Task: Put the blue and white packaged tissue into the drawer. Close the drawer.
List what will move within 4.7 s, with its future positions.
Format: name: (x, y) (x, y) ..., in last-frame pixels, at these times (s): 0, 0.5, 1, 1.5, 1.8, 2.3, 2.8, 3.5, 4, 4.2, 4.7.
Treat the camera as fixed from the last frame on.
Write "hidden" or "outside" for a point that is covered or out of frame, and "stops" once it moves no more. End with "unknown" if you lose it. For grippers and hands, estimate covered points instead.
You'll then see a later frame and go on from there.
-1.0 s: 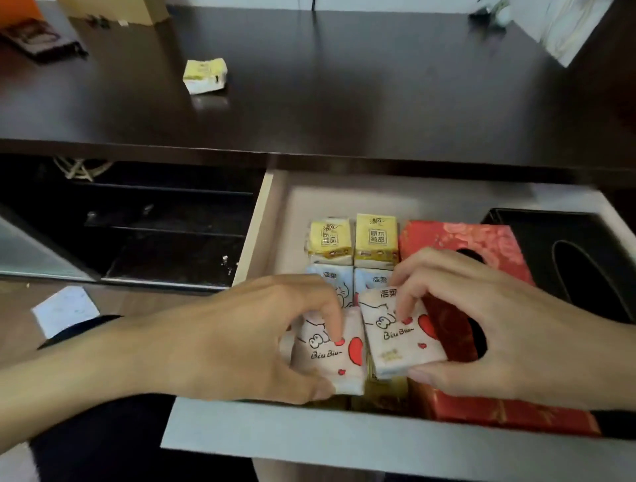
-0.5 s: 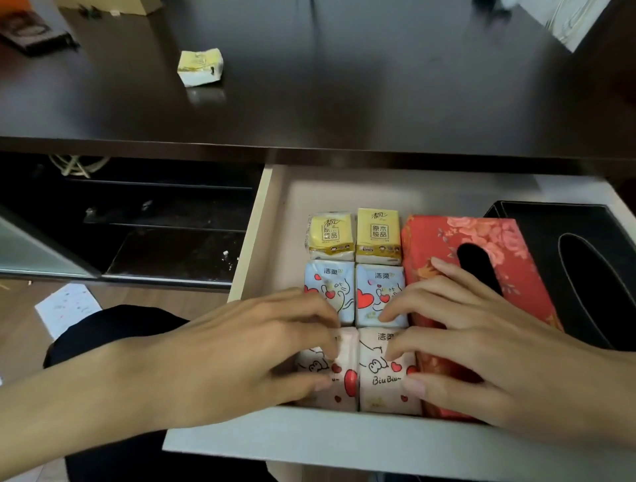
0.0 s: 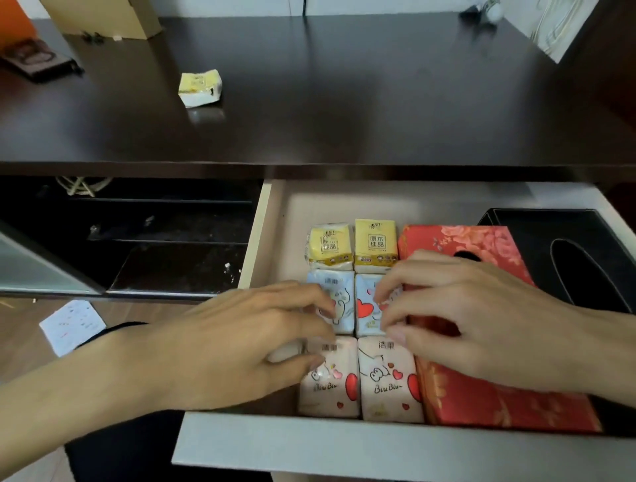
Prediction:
yellow and white tissue pack: (200, 87) (208, 93) (314, 128) (330, 188) (328, 243) (338, 271) (338, 271) hidden hidden hidden hidden
drawer with silver handle: (427, 343) (427, 343) (427, 343) (427, 343) (427, 343) (427, 343) (447, 294) (427, 230) (414, 228) (406, 220) (384, 225)

